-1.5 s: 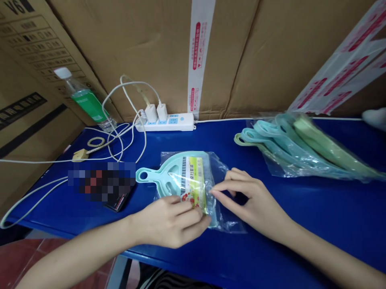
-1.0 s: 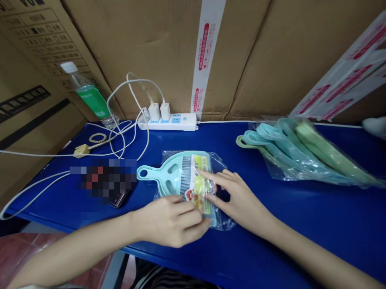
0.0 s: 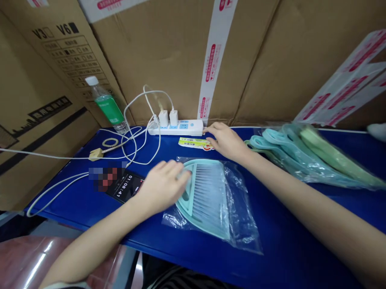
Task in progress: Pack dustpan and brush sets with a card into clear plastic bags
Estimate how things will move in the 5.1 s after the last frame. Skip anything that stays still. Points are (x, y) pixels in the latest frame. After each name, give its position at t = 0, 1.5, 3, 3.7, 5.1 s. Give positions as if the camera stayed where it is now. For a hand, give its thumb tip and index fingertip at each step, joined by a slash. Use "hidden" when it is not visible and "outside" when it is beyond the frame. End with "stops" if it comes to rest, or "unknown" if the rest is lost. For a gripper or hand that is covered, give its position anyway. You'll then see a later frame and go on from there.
light blue dustpan: (199, 193) (225, 187) (231, 184) (243, 175) (243, 134)
light blue hand brush: (199, 193) (221, 181) (232, 189) (232, 190) (244, 188)
yellow printed card: (196, 144) (183, 143) stops
clear plastic bag: (220, 205) (119, 141) (123, 148) stops
left hand: (186, 179)/(183, 181) (104, 176)/(123, 164) (213, 209)/(202, 188) (199, 186)/(191, 170) (209, 148)/(212, 141)
right hand: (208, 140)/(202, 140) (247, 174)/(229, 161) (223, 230)/(234, 229) (240, 217)/(251, 228) (228, 236)/(239, 215)

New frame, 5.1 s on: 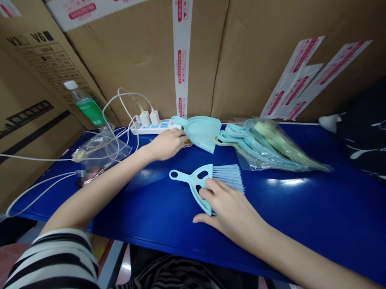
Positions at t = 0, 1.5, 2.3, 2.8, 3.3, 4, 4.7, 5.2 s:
light blue hand brush: (211, 178) (202, 193) (201, 207) (200, 219) stops
light green dustpan: (283, 143) (269, 133) (203, 170) (196, 176) (194, 176) (191, 172) (193, 177) (196, 183)
green brush with grey bristles: hidden hidden (197, 170) (192, 174) (188, 174) (185, 172) (187, 176) (189, 182)
yellow printed card: hidden hidden (212, 168) (206, 175) (202, 176) (201, 173) (203, 178) (201, 185)
clear plastic bag: hidden (269, 135) (202, 167) (195, 186) (190, 184) (195, 179) (194, 182) (193, 187)
left hand: (182, 144)/(187, 138) (172, 184)/(185, 182) (182, 196)/(185, 173) (166, 172)/(176, 162) (165, 169)/(162, 172) (165, 168)/(162, 173) (165, 169)/(164, 174) (167, 171)/(166, 175)
right hand: (195, 220)/(202, 201) (263, 133)/(269, 141) (186, 198)/(184, 204) (212, 198)/(217, 184) (214, 189)/(226, 201) (229, 165)/(215, 161) (210, 169)/(216, 180) (199, 175)/(213, 170)

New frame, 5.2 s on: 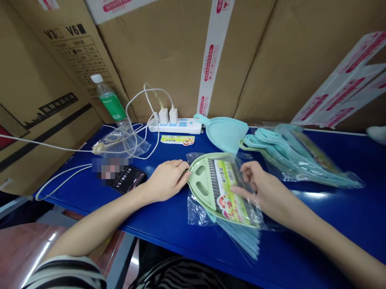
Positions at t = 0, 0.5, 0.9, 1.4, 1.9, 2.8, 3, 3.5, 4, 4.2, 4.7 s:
light green dustpan: (217, 186) (221, 195) (219, 201) (202, 176) (218, 182) (214, 180) (215, 179) (222, 166) (218, 149) (208, 129) (231, 133)
green brush with grey bristles: (212, 185) (217, 192) (218, 196) (202, 174) (213, 180) (213, 178) (213, 177) (219, 171) (228, 178) (238, 184) (240, 184)
yellow printed card: (228, 190) (241, 166) (177, 141) (180, 140) stops
clear plastic bag: (224, 193) (236, 208) (232, 212) (211, 190) (226, 194) (116, 144) stops
left hand: (189, 171)/(186, 175) (191, 177)/(187, 179) (191, 180)/(186, 183) (177, 158)/(173, 167) (199, 190)/(194, 166) (110, 156)/(118, 150) (149, 167)/(151, 149) (191, 177)/(187, 169) (188, 161)/(186, 153) (180, 130)/(182, 122) (208, 121)/(212, 120)
right hand: (229, 180)/(241, 175) (246, 158)/(238, 147) (182, 137)/(178, 136) (231, 170)/(229, 165) (238, 178)/(234, 171) (242, 176)/(235, 167) (240, 176)/(232, 168) (228, 198)/(223, 192) (230, 195)/(234, 201) (226, 201)/(235, 203) (208, 219)/(209, 194)

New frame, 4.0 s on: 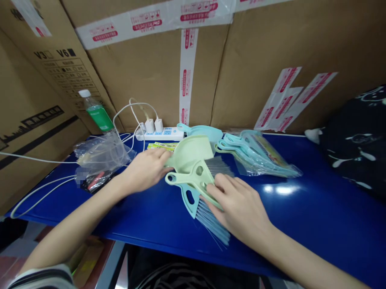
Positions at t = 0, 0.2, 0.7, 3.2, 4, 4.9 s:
light green dustpan: (192, 153) (185, 137) (207, 140) (204, 137) stops
green brush with grey bristles: (204, 177) (213, 182) (216, 181) (224, 210) stops
light blue dustpan: hidden hidden (263, 148) (264, 145) (172, 175) (190, 177)
light blue hand brush: hidden hidden hidden (258, 144) (173, 174) (188, 178)
yellow printed card: hidden hidden hidden (276, 143) (185, 174) (202, 178)
clear plastic bag: hidden hidden hidden (266, 151) (180, 185) (194, 187)
left hand: (170, 165)/(169, 158) (163, 138)/(165, 132) (189, 130)/(193, 129) (234, 144)/(231, 138) (151, 181)/(155, 166) (162, 179)/(169, 161)
right hand: (204, 190)/(208, 195) (203, 196)/(210, 198) (189, 215)/(190, 193) unknown

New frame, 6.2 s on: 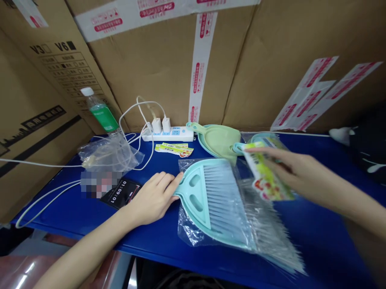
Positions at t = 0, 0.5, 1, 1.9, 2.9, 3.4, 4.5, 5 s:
light blue dustpan: (212, 201) (207, 210) (205, 198) (218, 193) (219, 194) (240, 183) (233, 141) (228, 141)
light blue hand brush: (208, 198) (211, 207) (206, 195) (211, 185) (211, 184) (224, 180) (241, 187) (248, 202)
yellow printed card: (267, 173) (178, 147) stops
clear plastic bag: (220, 209) (220, 219) (213, 206) (209, 205) (109, 157) stops
left hand: (178, 195)/(185, 176) (182, 201)/(186, 181) (176, 192)/(183, 173) (176, 211)/(192, 204) (142, 178)/(150, 162) (199, 190)/(194, 176) (205, 131)/(211, 130) (203, 132)/(207, 128)
right hand: (255, 162)/(236, 153) (177, 145)/(166, 137) (226, 169)/(229, 172) (237, 179)/(224, 158) (239, 180)/(224, 159) (224, 214)/(223, 209) (232, 208)/(243, 216) (280, 159)/(276, 159)

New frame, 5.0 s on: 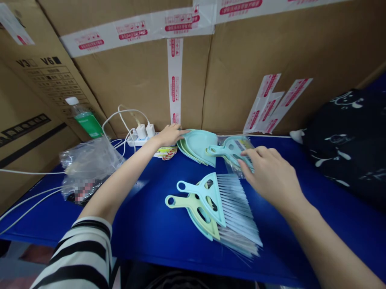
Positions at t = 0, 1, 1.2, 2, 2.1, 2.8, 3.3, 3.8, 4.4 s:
light blue dustpan and brush set: (236, 150) (237, 150) (237, 150) (241, 152) (234, 151) (183, 184) (181, 187) (181, 189) (149, 203)
yellow printed card: hidden hidden hidden (253, 152) (247, 151) (194, 182) (192, 185) (193, 189) (192, 157)
clear plastic bag: (242, 157) (245, 154) (245, 154) (249, 158) (241, 158) (186, 193) (184, 197) (184, 200) (152, 213)
left hand: (182, 137)/(187, 134) (186, 149)/(194, 151) (185, 150)/(195, 150) (218, 150)/(221, 142) (209, 151)/(212, 140) (151, 185)/(165, 170) (150, 189)/(162, 176) (150, 191)/(164, 177) (109, 206)/(130, 187)
right hand: (239, 158)/(239, 159) (233, 162)/(227, 151) (232, 162)/(229, 151) (271, 158)/(260, 155) (267, 156)/(258, 148) (201, 176)/(211, 187) (200, 178)/(212, 191) (198, 183)/(191, 167) (198, 154)/(190, 138)

